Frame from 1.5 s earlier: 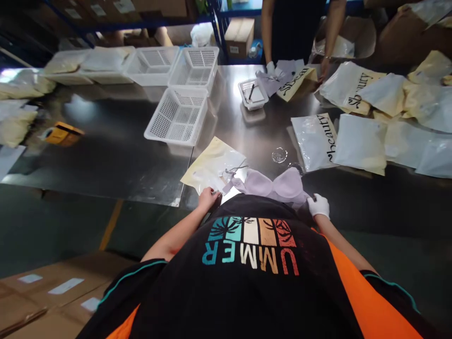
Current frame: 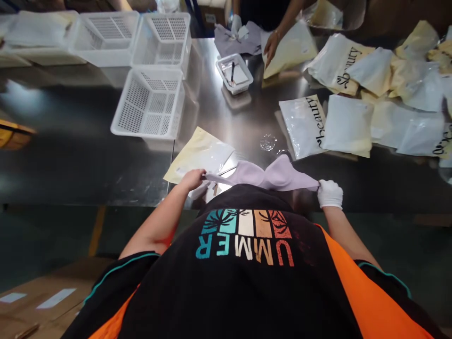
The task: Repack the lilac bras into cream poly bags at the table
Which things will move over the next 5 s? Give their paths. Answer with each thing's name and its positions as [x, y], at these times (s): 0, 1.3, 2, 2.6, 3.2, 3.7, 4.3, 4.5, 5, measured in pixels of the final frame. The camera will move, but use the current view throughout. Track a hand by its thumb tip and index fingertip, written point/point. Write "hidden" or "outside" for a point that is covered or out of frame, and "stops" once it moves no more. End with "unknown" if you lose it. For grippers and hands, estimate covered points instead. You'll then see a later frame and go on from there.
lilac bra: [265, 176] [261, 174] [250, 189] stops
clear plastic cup insert: [268, 142] [278, 140] [243, 173] [244, 176] [240, 171] [237, 165] [238, 168] [237, 169] [241, 174]
clear plastic cup insert: [282, 153] [281, 138] [244, 173] [245, 177] [246, 174] [244, 170] [240, 174] [241, 175] [250, 172]
left hand: [202, 182]/[206, 177] [201, 179]/[200, 180] [254, 176]/[243, 175] [252, 176]/[241, 177] [234, 160]/[233, 161] [240, 155]/[232, 157] [237, 154]/[231, 156] [237, 154]/[231, 160] [233, 151]/[233, 150]
right hand: [322, 185]/[320, 185] [285, 137]/[285, 137] [244, 167]/[244, 168] [245, 173]/[252, 176] [249, 174]/[251, 167] [241, 155]/[249, 160] [243, 161]/[252, 167] [241, 163]/[251, 169] [243, 155]/[247, 158]

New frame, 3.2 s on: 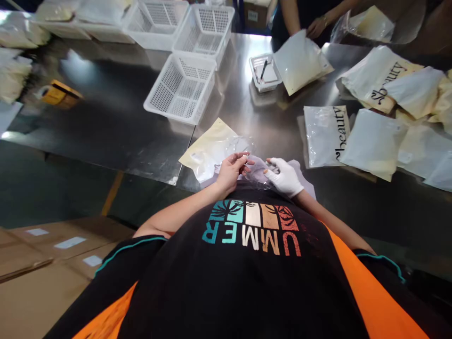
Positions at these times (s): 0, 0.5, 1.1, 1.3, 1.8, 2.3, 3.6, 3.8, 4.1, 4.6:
lilac bra: [260, 177] [260, 177] [260, 177] [260, 177] [260, 177] [273, 179] [271, 180] [270, 181] [270, 182] [274, 182]
clear plastic cup insert: [253, 165] [252, 157] [252, 160] [252, 161] [254, 166] [259, 171] stops
clear plastic cup insert: [259, 168] [259, 161] [255, 162] [256, 164] [265, 162] [288, 178] stops
left hand: [250, 153]/[248, 154] [257, 148]/[249, 149] [254, 146]/[248, 147] [254, 146]/[247, 151] [251, 143]/[251, 143] [257, 171]/[253, 169] [218, 176]/[217, 173] unknown
right hand: [261, 169]/[264, 163] [257, 149]/[264, 155] [258, 155]/[265, 162] [256, 156]/[264, 164] [260, 149]/[263, 153] [295, 173]/[294, 174] unknown

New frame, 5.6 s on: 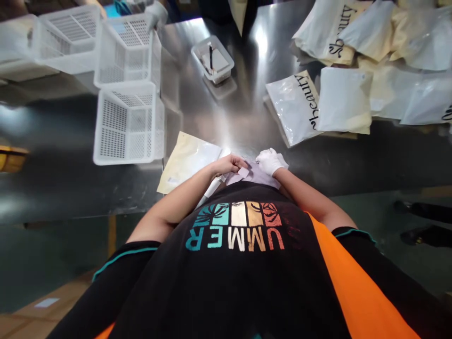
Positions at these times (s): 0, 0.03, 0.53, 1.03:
lilac bra: [253, 173] [252, 173] [251, 171] [240, 167]
left hand: [240, 172]/[248, 168] [241, 172]/[248, 168] [230, 163]/[230, 158] [205, 184]/[202, 180]

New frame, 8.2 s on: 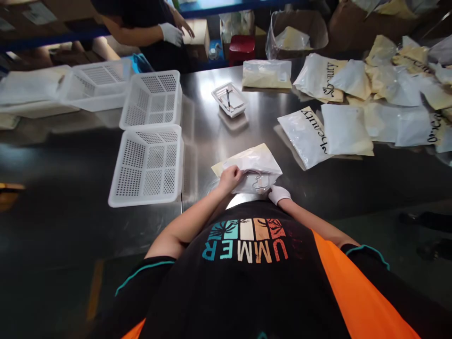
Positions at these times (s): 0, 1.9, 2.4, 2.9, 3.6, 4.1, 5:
cream poly bag: [249, 169] [250, 169] [252, 166] [252, 165] [246, 156] [248, 166] [253, 167]
left hand: [241, 171]/[238, 176] [244, 190]/[238, 201] [239, 190]/[234, 193] [239, 196]/[234, 191] [206, 157]/[202, 157] [214, 152]/[208, 154] [230, 158]/[224, 160]
right hand: [267, 194]/[268, 187] [281, 162]/[279, 166] [280, 163]/[282, 168] [268, 179]/[267, 178] [285, 142]/[288, 142] [276, 146]/[280, 145] [225, 159]/[228, 161]

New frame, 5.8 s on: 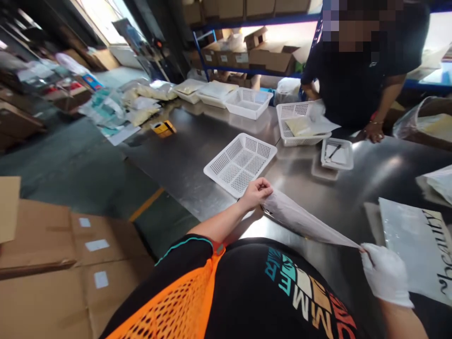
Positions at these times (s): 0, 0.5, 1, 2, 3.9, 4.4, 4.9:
cream poly bag: [304, 221] [252, 150] [206, 161] [249, 173] [270, 197] [278, 206] [282, 206]
left hand: [278, 187]/[268, 189] [214, 110]/[206, 124] [158, 127]/[149, 132] [247, 241]/[254, 229] [288, 240]/[292, 233] [267, 224]/[262, 220] [289, 227]/[287, 225]
right hand: [360, 249]/[357, 251] [354, 265]/[352, 257] [344, 277]/[341, 269] [341, 285]/[335, 276] [311, 245]/[312, 243] [312, 260]/[314, 262] [335, 293]/[333, 288]

